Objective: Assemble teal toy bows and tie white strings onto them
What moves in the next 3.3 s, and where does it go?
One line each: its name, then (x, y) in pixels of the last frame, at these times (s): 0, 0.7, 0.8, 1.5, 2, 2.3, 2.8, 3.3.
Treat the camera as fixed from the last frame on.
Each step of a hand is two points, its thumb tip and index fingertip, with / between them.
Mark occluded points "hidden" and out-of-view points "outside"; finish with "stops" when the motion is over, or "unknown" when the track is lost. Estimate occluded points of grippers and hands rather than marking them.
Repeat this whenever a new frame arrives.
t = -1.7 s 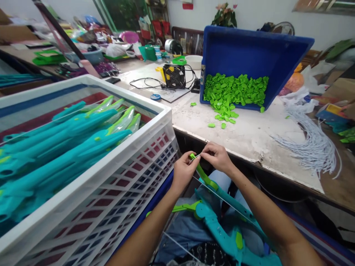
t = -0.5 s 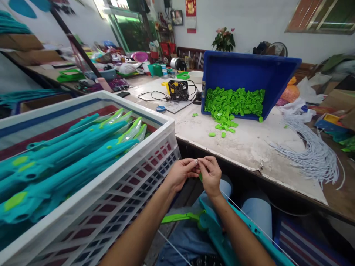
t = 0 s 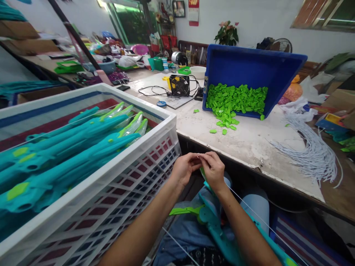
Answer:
teal and green toy bow: (252, 228) (232, 207) (230, 207) (272, 243) (249, 220) (257, 224) outside outside
teal and green toy bow: (232, 250) (232, 250) (232, 250) (232, 250) (232, 250) (250, 255) outside outside
left hand: (199, 155)/(199, 156) (204, 165)/(206, 167) (203, 164)/(205, 166) (196, 168)/(195, 154) (189, 249)/(197, 241) (229, 231)/(235, 222) (229, 236)/(230, 230) (251, 250)/(253, 250)
right hand: (202, 158)/(196, 156) (206, 161)/(203, 165) (206, 163)/(203, 166) (234, 206)/(230, 200) (234, 208)/(232, 190) (247, 210)/(245, 194) outside/(289, 250) outside/(267, 249)

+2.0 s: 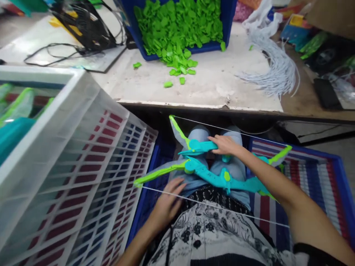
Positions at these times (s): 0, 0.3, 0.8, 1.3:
teal and green toy bow: (227, 153) (234, 153) (281, 185) (256, 204)
teal and green toy bow: (225, 178) (231, 174) (229, 183) (236, 190)
left hand: (179, 194)/(185, 186) (212, 167)/(215, 159) (213, 171)/(214, 166) (232, 171)/(233, 171)
right hand: (214, 150)/(209, 138) (224, 147)/(220, 135) (261, 171)/(257, 158) (238, 187)/(242, 165)

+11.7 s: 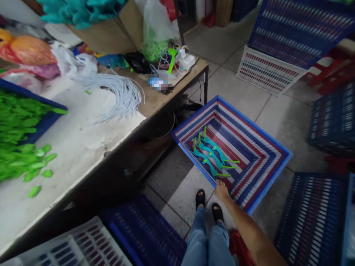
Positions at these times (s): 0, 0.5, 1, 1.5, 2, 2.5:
right hand: (216, 191)/(215, 182) (215, 194)/(210, 190) (146, 242)/(153, 233) outside outside outside

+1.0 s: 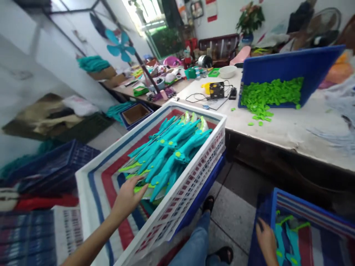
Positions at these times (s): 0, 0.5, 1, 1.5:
pair of teal toy bows: (171, 144) (168, 143) (164, 141) (159, 141)
left hand: (148, 182)/(145, 178) (161, 146)/(157, 141) (160, 149)/(160, 148) (159, 148)/(159, 146)
right hand: (253, 208)/(250, 207) (188, 150)/(182, 147) (186, 147)/(187, 148) (183, 147)/(186, 148)

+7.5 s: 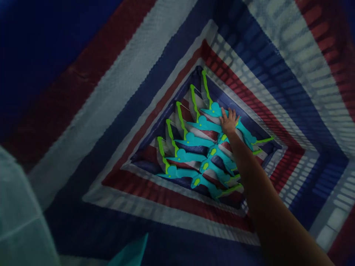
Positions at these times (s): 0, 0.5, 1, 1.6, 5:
pair of teal toy bows: (229, 130) (229, 131) (236, 134) (236, 134) hidden
right hand: (220, 117)/(222, 108) (208, 132)/(215, 121) unknown

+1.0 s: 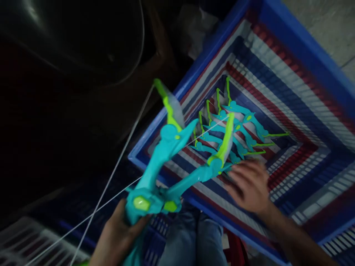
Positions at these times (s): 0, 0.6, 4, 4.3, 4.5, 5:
right hand: (227, 176)/(228, 167) (213, 207)/(213, 194) (237, 197)/(231, 190) unknown

